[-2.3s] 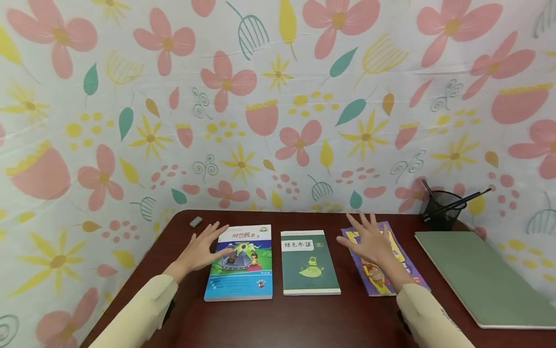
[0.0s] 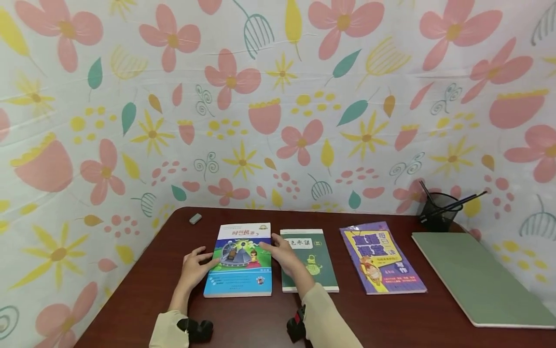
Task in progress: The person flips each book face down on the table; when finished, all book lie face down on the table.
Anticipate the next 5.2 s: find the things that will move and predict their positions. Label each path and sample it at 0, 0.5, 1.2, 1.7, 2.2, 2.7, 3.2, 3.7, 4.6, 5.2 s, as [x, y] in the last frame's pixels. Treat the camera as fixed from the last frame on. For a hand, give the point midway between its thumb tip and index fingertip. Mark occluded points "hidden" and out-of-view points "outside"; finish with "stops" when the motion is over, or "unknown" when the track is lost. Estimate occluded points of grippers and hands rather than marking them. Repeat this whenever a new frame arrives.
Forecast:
blue and white book: [242, 257] [241, 256] [242, 254] [243, 245] [245, 240] [251, 230] [259, 223] [269, 220] [266, 231] [265, 232]
left hand: [224, 257] [226, 252] [227, 247] [231, 240] [232, 235] [241, 228] [256, 230] [272, 238] [288, 244] [255, 236]
right hand: [276, 238] [276, 241] [275, 246] [275, 243] [275, 237] [275, 223] [272, 211] [282, 201] [303, 200] [300, 199]

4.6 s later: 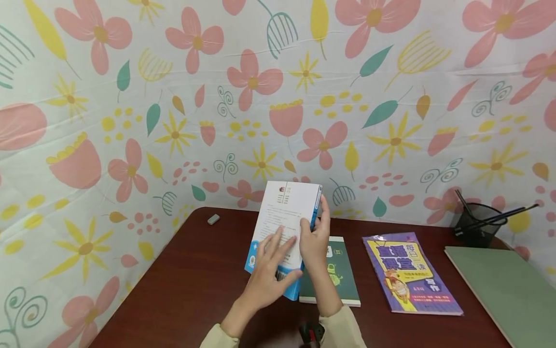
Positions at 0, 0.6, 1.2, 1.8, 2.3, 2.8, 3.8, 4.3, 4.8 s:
blue and white book: [284, 238] [282, 238] [281, 238] [260, 230] [257, 238] [255, 245] stops
left hand: [307, 253] [273, 241] [267, 239] [249, 235] [243, 238] [241, 246] [242, 250] [240, 251] [250, 238]
right hand: [323, 206] [320, 205] [322, 206] [292, 226] [288, 238] [286, 246] [283, 254] [285, 253] [305, 235]

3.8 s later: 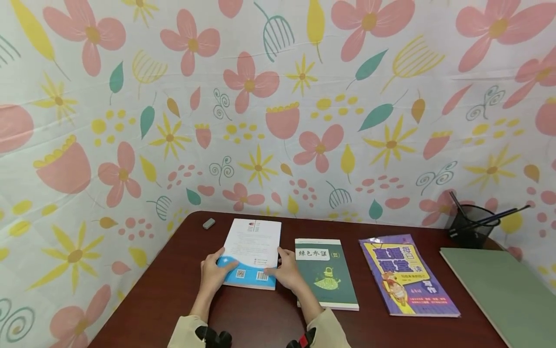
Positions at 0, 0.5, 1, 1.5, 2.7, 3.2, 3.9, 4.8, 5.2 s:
dark green book: [324, 272] [324, 272] [324, 272] [324, 272] [324, 267] [328, 263] [329, 254] [327, 245] [327, 244]
left hand: [238, 254] [237, 255] [246, 242] [312, 252] [317, 250] [319, 245] [326, 238] [335, 234] [339, 234]
right hand: [280, 257] [282, 256] [302, 238] [345, 233] [348, 246] [350, 246] [345, 234] [335, 217] [335, 215]

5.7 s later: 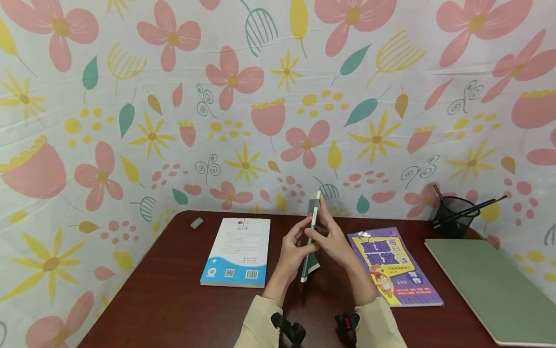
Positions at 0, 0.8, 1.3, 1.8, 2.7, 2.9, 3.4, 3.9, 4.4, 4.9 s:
dark green book: [312, 238] [307, 232] [304, 230] [307, 231] [312, 228] [311, 228] [309, 236] [311, 245] [311, 249] [308, 250]
left hand: [325, 229] [321, 228] [323, 227] [311, 227] [302, 229] [301, 230] [303, 239] [307, 250] [309, 255] [308, 256]
right hand: [323, 211] [323, 211] [329, 209] [334, 209] [343, 211] [339, 215] [336, 226] [337, 233] [335, 239] [334, 242]

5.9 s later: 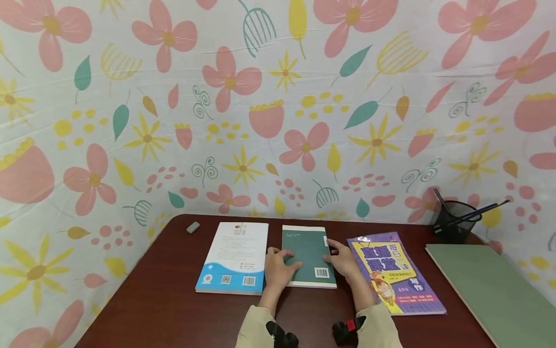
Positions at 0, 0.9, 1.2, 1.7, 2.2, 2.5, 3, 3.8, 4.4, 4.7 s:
purple and yellow book: [394, 272] [394, 272] [394, 272] [391, 273] [391, 272] [393, 273] [393, 269] [389, 255] [386, 252] [385, 249]
left hand: [307, 259] [356, 266] [385, 277] [393, 285] [392, 283] [393, 281] [394, 275] [384, 250] [384, 248] [391, 248]
right hand: [335, 248] [397, 242] [410, 245] [412, 250] [412, 249] [415, 248] [413, 246] [409, 231] [405, 225] [400, 219]

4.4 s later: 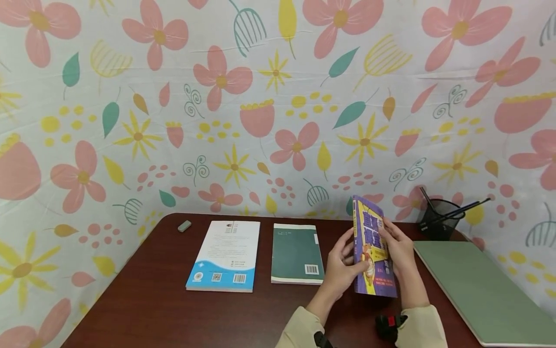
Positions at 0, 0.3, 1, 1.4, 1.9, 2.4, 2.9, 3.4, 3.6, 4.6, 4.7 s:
purple and yellow book: [374, 247] [372, 244] [373, 243] [365, 239] [360, 236] [359, 233] [354, 229] [352, 230] [355, 231] [365, 228] [366, 229]
left hand: [371, 244] [378, 243] [386, 248] [378, 243] [371, 240] [368, 241] [371, 240] [375, 241] [374, 239] [352, 234] [352, 234]
right hand: [392, 222] [387, 216] [396, 206] [383, 202] [370, 205] [371, 204] [380, 205] [384, 203] [387, 203] [410, 200] [410, 200]

